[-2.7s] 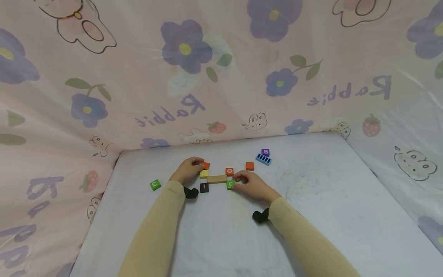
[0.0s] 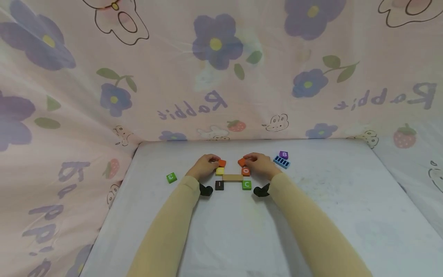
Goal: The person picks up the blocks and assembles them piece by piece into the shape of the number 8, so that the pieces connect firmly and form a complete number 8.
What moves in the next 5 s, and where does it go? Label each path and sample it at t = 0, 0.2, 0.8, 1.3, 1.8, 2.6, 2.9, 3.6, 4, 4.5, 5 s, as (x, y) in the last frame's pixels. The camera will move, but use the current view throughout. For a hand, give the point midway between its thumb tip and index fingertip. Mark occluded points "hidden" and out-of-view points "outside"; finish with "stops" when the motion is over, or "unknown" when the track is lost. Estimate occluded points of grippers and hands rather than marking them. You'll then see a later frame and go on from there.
right hand: (247, 162) (245, 160) (246, 161) (246, 162) (246, 162) (247, 162) (247, 162) (247, 163) (247, 162) (272, 160) (289, 162)

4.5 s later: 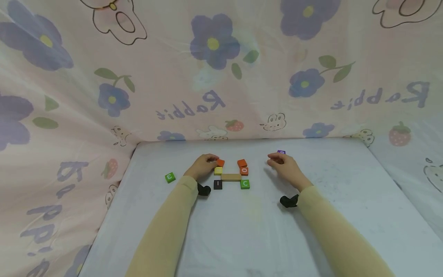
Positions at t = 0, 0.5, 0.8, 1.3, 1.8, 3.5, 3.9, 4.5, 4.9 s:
blue striped rectangular block: (279, 160) (279, 160) (279, 160) (278, 161) (278, 161) (235, 155) (231, 156) stops
right hand: (270, 159) (287, 161) (287, 162) (286, 163) (285, 163) (242, 153) (237, 154) stops

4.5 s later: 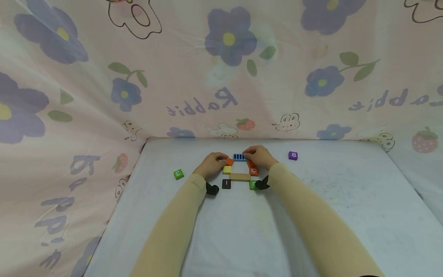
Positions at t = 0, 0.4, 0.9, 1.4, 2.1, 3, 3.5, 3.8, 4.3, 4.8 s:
left hand: (230, 160) (230, 160) (230, 160) (229, 160) (229, 161) (229, 161) (228, 160) (226, 160) (218, 170) (184, 173)
right hand: (246, 155) (246, 156) (246, 155) (250, 156) (248, 156) (248, 156) (255, 155) (262, 162) (261, 181) (261, 186)

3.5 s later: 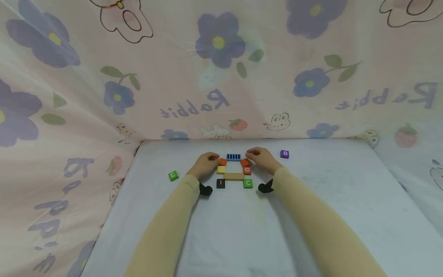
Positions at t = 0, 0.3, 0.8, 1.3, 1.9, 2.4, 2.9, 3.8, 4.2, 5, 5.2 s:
green letter block: (173, 175) (173, 175) (173, 175) (173, 175) (173, 175) (174, 175) (173, 176) (223, 194) stops
left hand: (222, 160) (220, 160) (211, 170) (179, 174) (172, 179) (172, 178) (172, 179) (223, 197) stops
right hand: (248, 155) (254, 161) (254, 179) (254, 184) stops

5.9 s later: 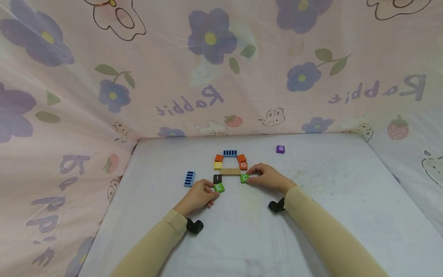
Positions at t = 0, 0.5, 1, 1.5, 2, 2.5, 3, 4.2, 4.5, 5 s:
right hand: (249, 179) (249, 178) (252, 177) (282, 156) (286, 149) (285, 149) (284, 151) stops

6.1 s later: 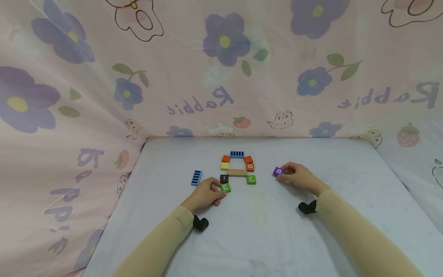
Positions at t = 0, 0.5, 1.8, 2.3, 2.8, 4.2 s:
purple letter B block: (278, 172) (258, 189) (254, 189) (250, 189) (250, 188) hidden
right hand: (281, 175) (263, 192) (259, 193) stops

